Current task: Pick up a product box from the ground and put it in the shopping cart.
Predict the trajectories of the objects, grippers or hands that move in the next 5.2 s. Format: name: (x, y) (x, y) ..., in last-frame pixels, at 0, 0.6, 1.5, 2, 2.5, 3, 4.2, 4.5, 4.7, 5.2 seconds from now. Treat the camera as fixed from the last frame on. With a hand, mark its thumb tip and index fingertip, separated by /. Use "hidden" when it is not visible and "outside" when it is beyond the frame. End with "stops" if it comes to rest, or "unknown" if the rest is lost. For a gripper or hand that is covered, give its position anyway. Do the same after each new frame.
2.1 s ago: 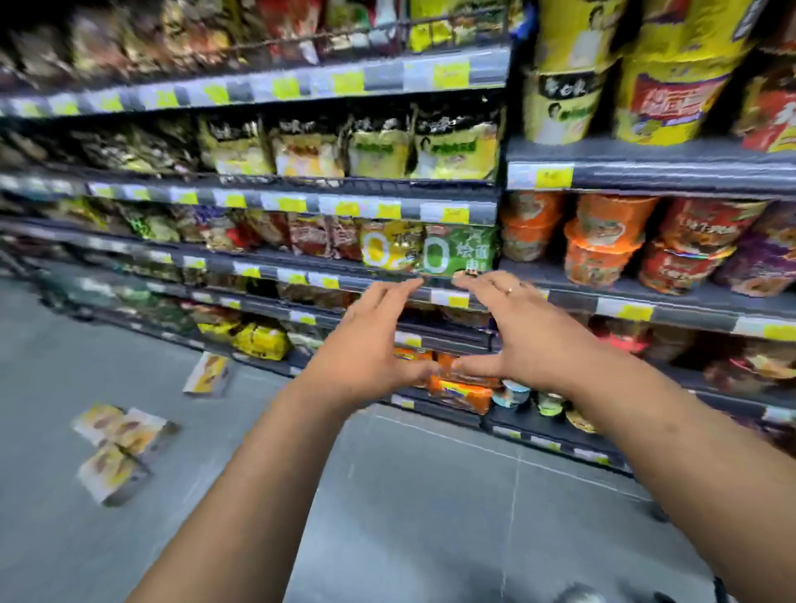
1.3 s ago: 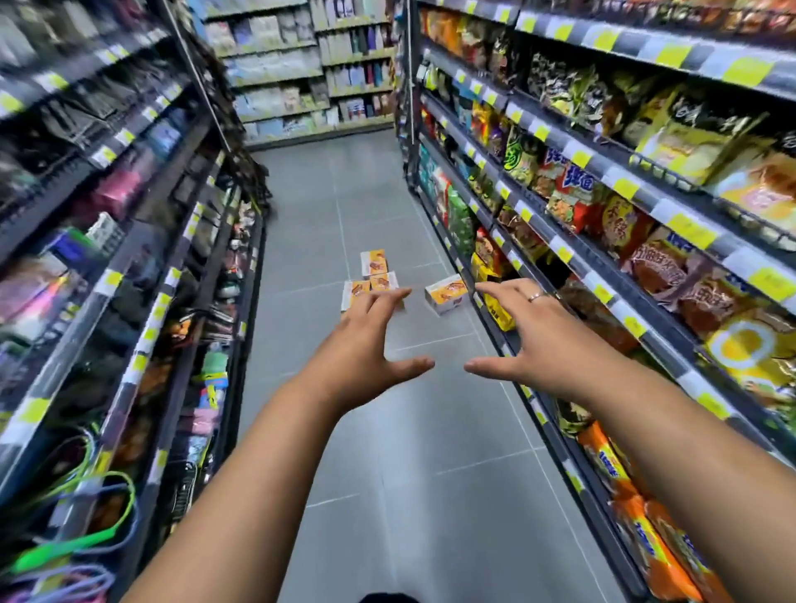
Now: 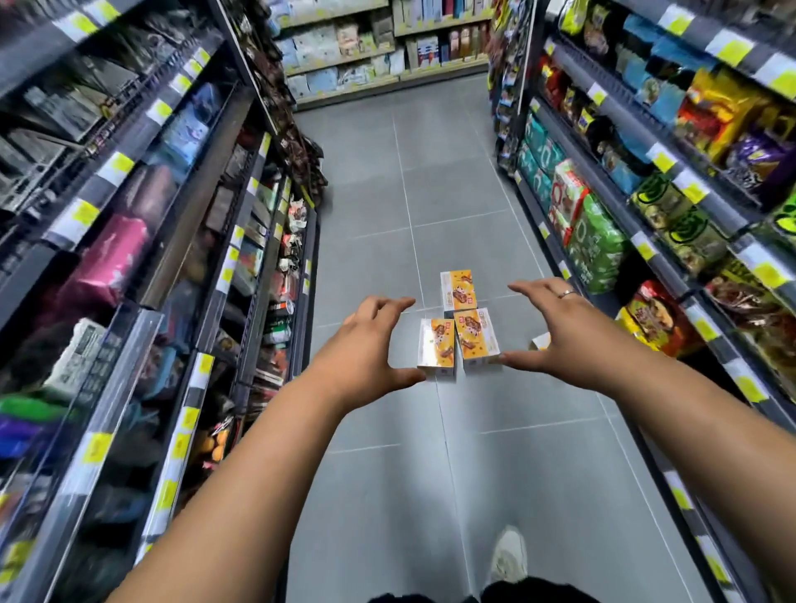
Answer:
yellow and white snack box: (458, 290) (458, 290) (458, 290) (458, 290) (458, 290) (458, 290) (455, 286) (466, 273) (471, 260) (474, 180)
left hand: (424, 363)/(412, 286) (384, 202)/(396, 161) (431, 132)/(459, 110) (434, 153)/(464, 144) (446, 229)/(474, 225) (443, 272)/(469, 268) (448, 277)/(473, 272) (461, 266)/(484, 257) (466, 253)/(490, 243) (472, 171)/(505, 154)
right hand: (496, 349)/(505, 274) (425, 203)/(452, 174) (443, 141)/(478, 129) (433, 176)/(469, 177) (441, 244)/(471, 243) (442, 290)/(471, 290) (446, 287)/(472, 295) (458, 277)/(481, 281) (462, 264)/(487, 267) (463, 187)/(495, 186)

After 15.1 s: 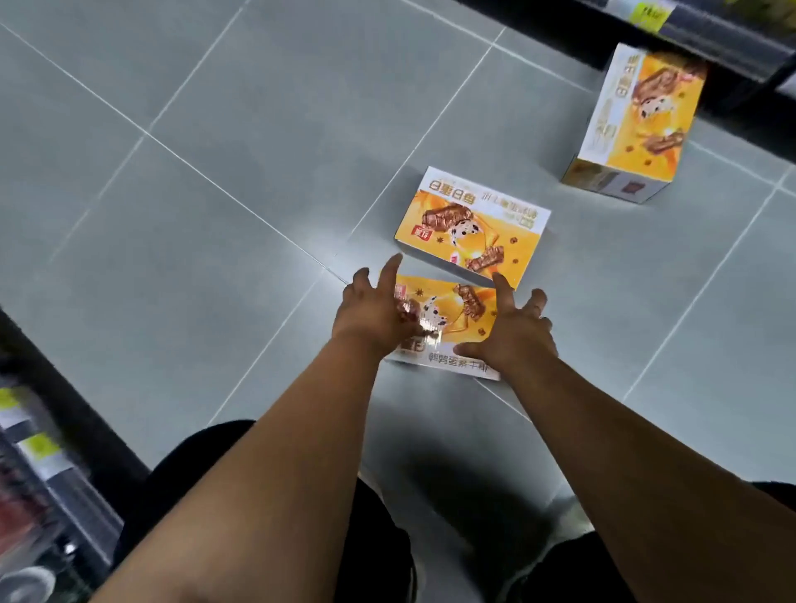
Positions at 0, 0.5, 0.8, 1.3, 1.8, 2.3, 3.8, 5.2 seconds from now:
yellow and white snack box: (440, 324) (437, 328) (435, 292) hidden hidden hidden hidden hidden
left hand: (421, 325)/(392, 253) (419, 334)/(392, 268) (410, 302)/(371, 218) unknown
right hand: (453, 347)/(499, 271) (444, 336)/(473, 279) (454, 314)/(492, 233) unknown

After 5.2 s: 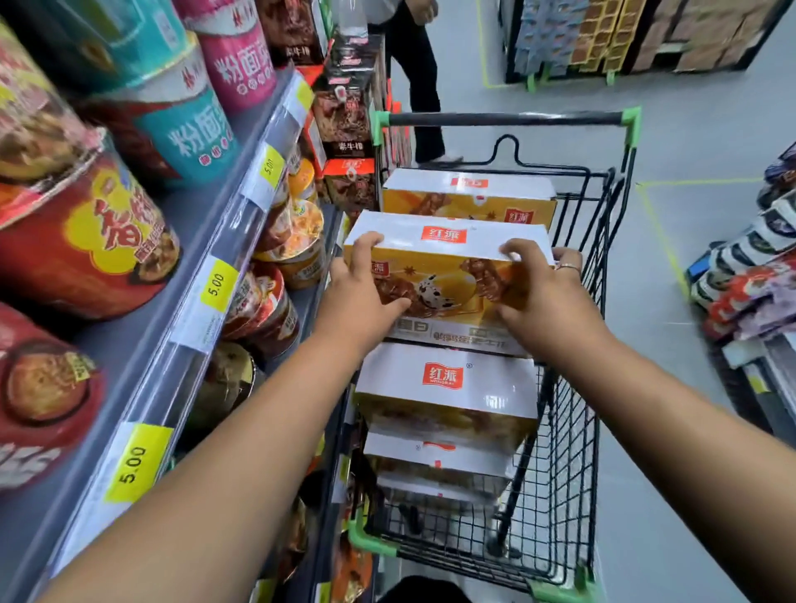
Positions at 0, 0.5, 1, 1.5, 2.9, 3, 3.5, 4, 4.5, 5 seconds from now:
yellow and white snack box: (445, 281) (431, 306) stops
left hand: (404, 298)/(379, 238) (423, 408)/(355, 320) unknown
right hand: (499, 308)/(506, 248) (506, 383)/(502, 282) outside unknown

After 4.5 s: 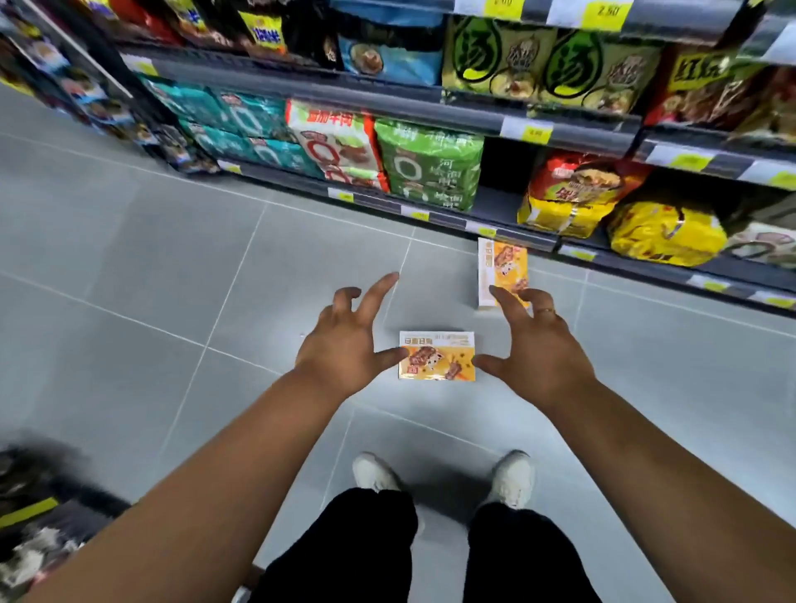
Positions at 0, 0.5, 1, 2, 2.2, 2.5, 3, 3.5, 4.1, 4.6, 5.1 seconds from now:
yellow and white snack box: (437, 356) (437, 356) (437, 358) (415, 319) (414, 321) (634, 432) hidden hidden hidden hidden hidden
left hand: (409, 349)/(392, 270) (419, 369)/(402, 331) (433, 358)/(415, 331) (405, 318)/(369, 261) (404, 324)/(353, 233) (601, 404)/(549, 148) unknown
right hand: (475, 359)/(494, 286) (444, 364)/(464, 321) (436, 363)/(456, 332) (418, 333)/(466, 264) (421, 346)/(503, 244) (624, 470)/outside unknown

